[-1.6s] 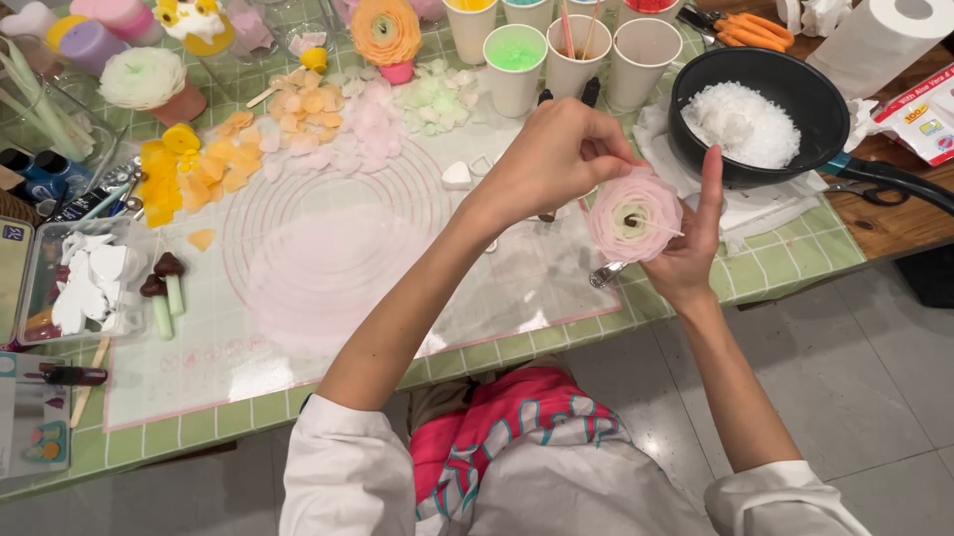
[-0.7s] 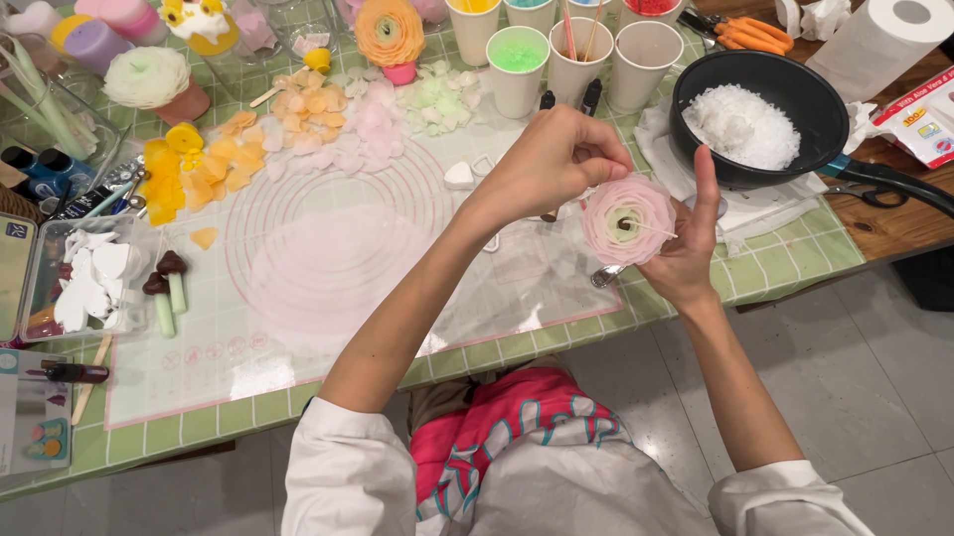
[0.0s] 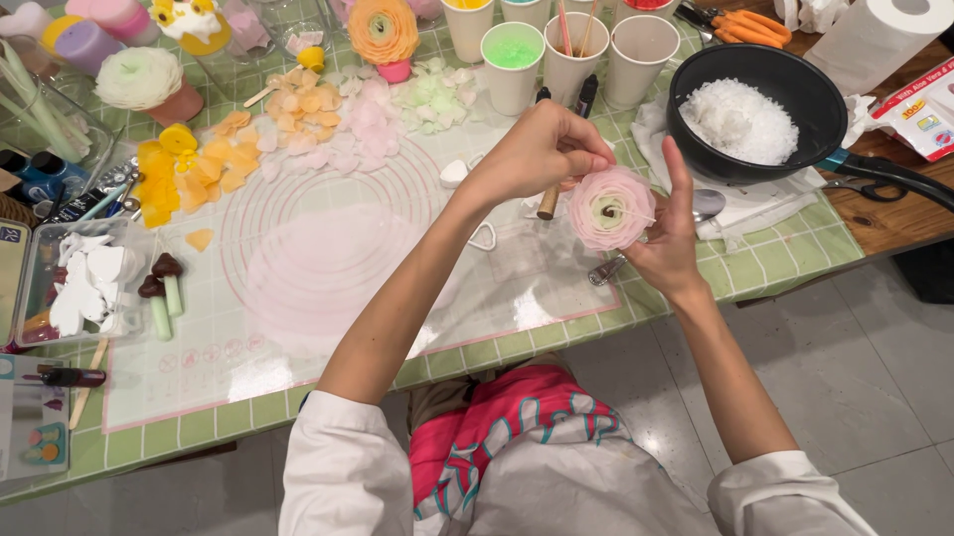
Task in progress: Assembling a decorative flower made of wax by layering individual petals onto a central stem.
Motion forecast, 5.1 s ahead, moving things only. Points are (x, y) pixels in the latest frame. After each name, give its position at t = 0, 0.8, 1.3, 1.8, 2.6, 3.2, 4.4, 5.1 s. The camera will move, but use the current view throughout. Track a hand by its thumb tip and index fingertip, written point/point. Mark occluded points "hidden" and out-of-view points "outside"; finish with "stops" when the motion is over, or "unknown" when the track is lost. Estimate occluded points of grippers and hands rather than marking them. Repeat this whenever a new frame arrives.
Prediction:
pink wax flower on a stem: (611, 208) (604, 211) (662, 171) (639, 176) (636, 181) (656, 183) (677, 191) (639, 199)
pale pink wax petal: hidden hidden hidden hidden hidden (341, 157) (575, 154) (652, 150)
left hand: (601, 162)/(610, 160) (614, 165)/(607, 172) (624, 214)/(622, 148) (612, 208)/(618, 149) (334, 162)/(335, 155) (336, 152)/(335, 146) (568, 148)/(564, 144) (639, 142)/(635, 133)
right hand: (598, 227)/(674, 141) (596, 227)/(667, 137) (631, 187)/(747, 141) (611, 203)/(725, 149) (611, 202)/(710, 154) (621, 202)/(726, 153) (650, 211)/(750, 154) (625, 217)/(744, 148)

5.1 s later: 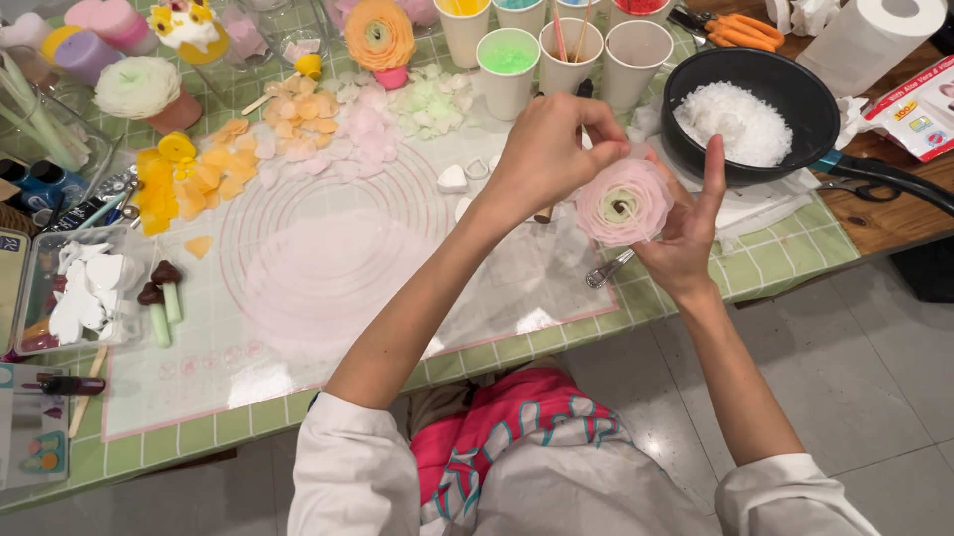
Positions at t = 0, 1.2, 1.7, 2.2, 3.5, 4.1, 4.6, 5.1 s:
pale pink wax petal: hidden hidden hidden hidden hidden (333, 167) (360, 158) (603, 149)
left hand: (620, 147)/(616, 138) (618, 158)/(618, 153) (615, 147)/(620, 147) (613, 153)/(620, 149) (286, 170)/(289, 165) (327, 170)/(327, 164) (355, 156)/(347, 150) (592, 148)/(591, 144)
right hand: (610, 221)/(723, 152) (605, 218)/(714, 143) (603, 221)/(707, 141) (605, 218)/(706, 141) (577, 222)/(680, 140) (592, 224)/(684, 144) (596, 222)/(693, 147) (609, 223)/(704, 163)

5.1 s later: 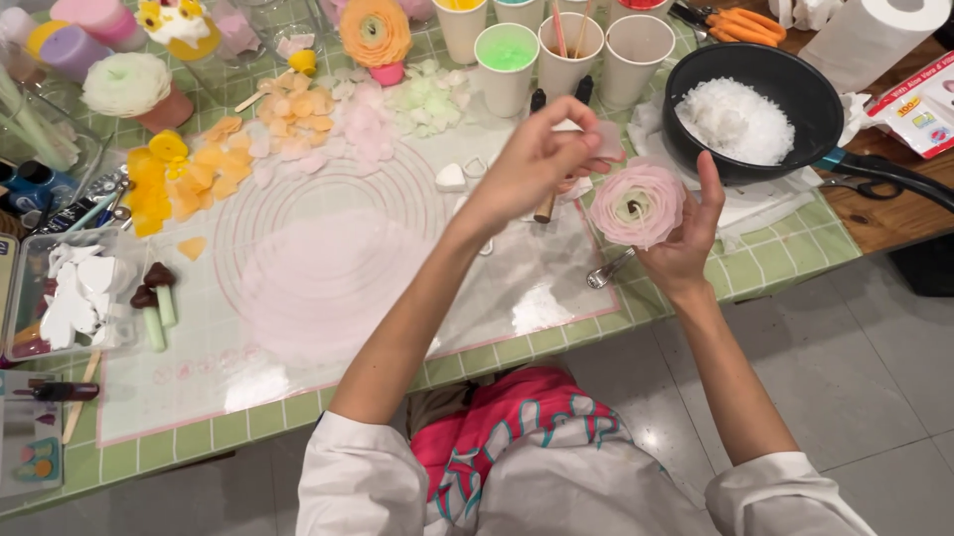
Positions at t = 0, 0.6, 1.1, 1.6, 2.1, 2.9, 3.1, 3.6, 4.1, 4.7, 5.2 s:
pink wax flower on a stem: (638, 204) (646, 204) (663, 205) (658, 205) (652, 197) (644, 199) (641, 200) (639, 205) (638, 199) (628, 198) (626, 205)
pale pink wax petal: (605, 141) (565, 155) (554, 156) (580, 147) (644, 157) (646, 158) (644, 160) hidden hidden hidden hidden
left hand: (594, 140)/(593, 136) (557, 141)/(559, 137) (546, 163)/(543, 154) (572, 135)/(571, 130) (627, 155)/(628, 148) (627, 156)/(635, 150) (629, 158)/(634, 150) (631, 162)/(634, 158) (647, 244)/(651, 142) (646, 244)/(629, 160) (637, 249)/(626, 170)
right hand: (611, 216)/(708, 154) (619, 214)/(718, 151) (634, 215)/(741, 152) (629, 218)/(735, 153) (624, 213)/(736, 148) (616, 214)/(726, 132) (615, 215)/(728, 133) (618, 217)/(721, 137) (636, 202)/(722, 160) (641, 192)/(668, 156) (652, 203)/(644, 168)

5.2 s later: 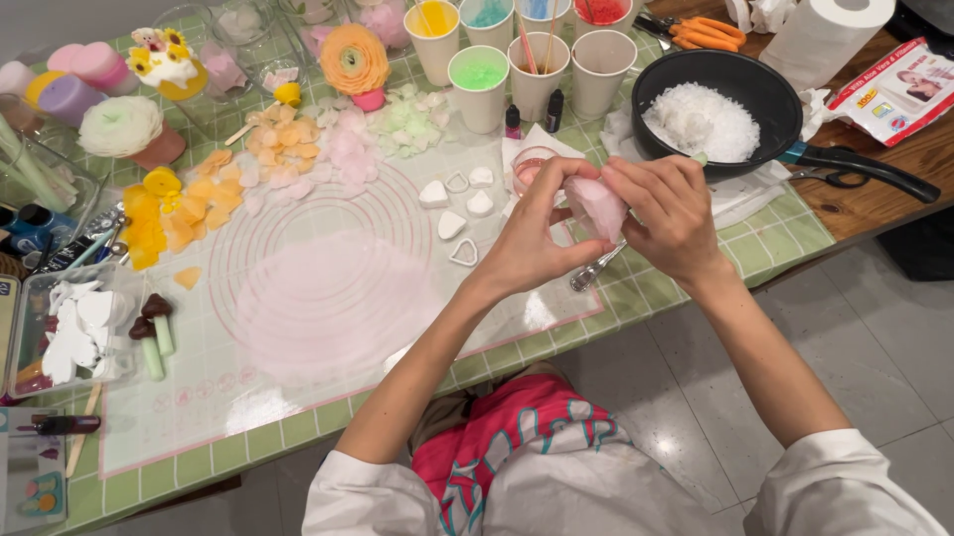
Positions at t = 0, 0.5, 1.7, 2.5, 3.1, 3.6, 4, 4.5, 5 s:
pink wax flower on a stem: (596, 207) (599, 200) (616, 198) (605, 194) (591, 177) (615, 185) (628, 185) (606, 185) (641, 185)
pale pink wax petal: hidden hidden hidden hidden hidden hidden (256, 175) (397, 135) (532, 160)
left hand: (609, 249)/(593, 173) (622, 261)/(598, 145) (604, 164)/(616, 140) (575, 171)/(582, 150) (551, 158)/(557, 146) (249, 184)/(248, 180) (256, 189)/(254, 186) (384, 130)/(379, 128) (521, 162)/(522, 162)
right hand: (623, 204)/(610, 171) (617, 204)/(616, 167) (602, 219)/(611, 193) (596, 218)/(606, 165) (567, 210)/(578, 171) (588, 220)/(591, 186) (601, 218)/(603, 179) (577, 220)/(580, 184) (613, 222)/(617, 179)

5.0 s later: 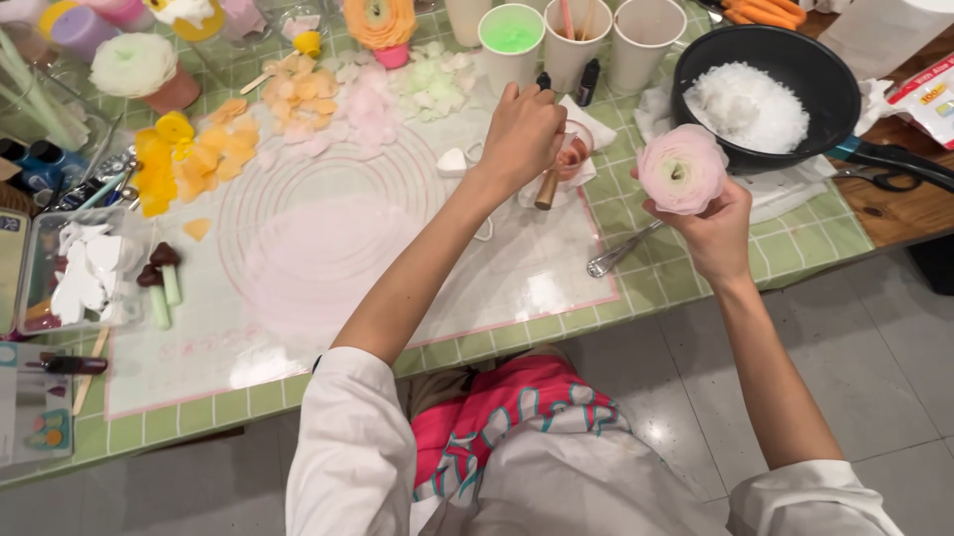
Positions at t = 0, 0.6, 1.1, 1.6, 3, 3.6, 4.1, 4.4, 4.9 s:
pink wax flower on a stem: (681, 170) (667, 177) (639, 190) (634, 195) (638, 185) stops
pale pink wax petal: (565, 134) (563, 138) (624, 137) (626, 152) hidden hidden hidden hidden hidden
left hand: (553, 135)/(554, 135) (555, 124)/(557, 124) (610, 131)/(606, 130) (611, 147)/(612, 143) (629, 175)/(627, 135) (627, 173)/(628, 136) (628, 173)/(627, 137) (626, 177)/(626, 133) (616, 142)/(625, 134)
right hand: (646, 207)/(656, 161) (640, 212)/(655, 167) (614, 219)/(654, 134) (608, 229)/(631, 155) (614, 212)/(633, 158) (615, 210)/(639, 156) (614, 209)/(640, 158) (613, 211)/(633, 160) (612, 210)/(630, 163)

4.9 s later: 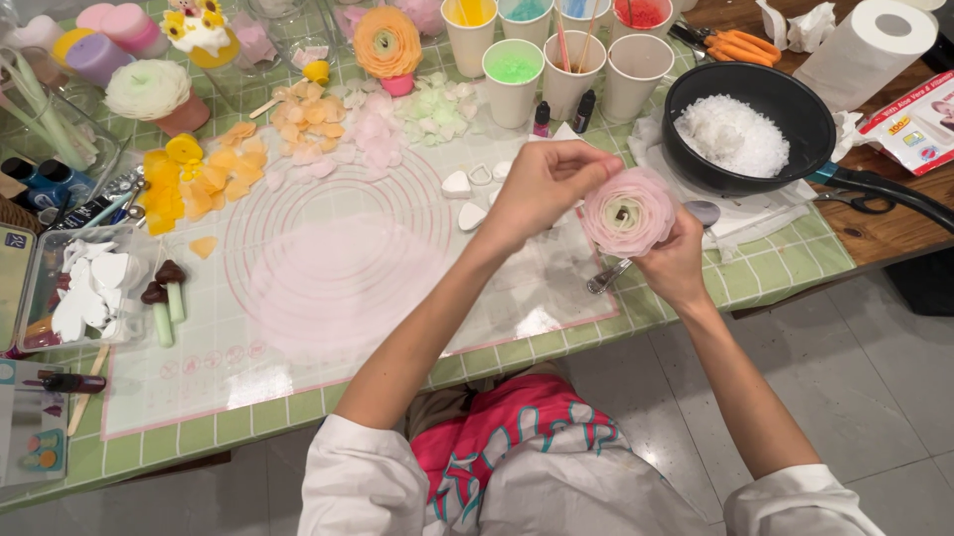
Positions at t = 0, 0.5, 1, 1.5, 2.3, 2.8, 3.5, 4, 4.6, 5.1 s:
pink wax flower on a stem: (628, 211) (617, 212) (640, 194) (638, 192) (650, 182) (657, 189) (633, 196) (629, 199) (617, 203) (685, 160)
left hand: (609, 170)/(618, 163) (598, 169)/(601, 171) (605, 172)/(599, 130) (621, 220)/(621, 153) (635, 221)/(629, 155) (641, 244)/(637, 153) (579, 172)/(611, 163) (586, 183)/(602, 176) (585, 177)/(596, 181) (428, 139)/(434, 133)
right hand: (606, 235)/(622, 190) (606, 237)/(610, 205) (613, 215)/(635, 175) (612, 225)/(649, 172) (620, 201)/(656, 163) (627, 201)/(667, 166) (611, 211)/(644, 176) (607, 216)/(641, 174) (607, 220)/(627, 184) (668, 193)/(663, 164)

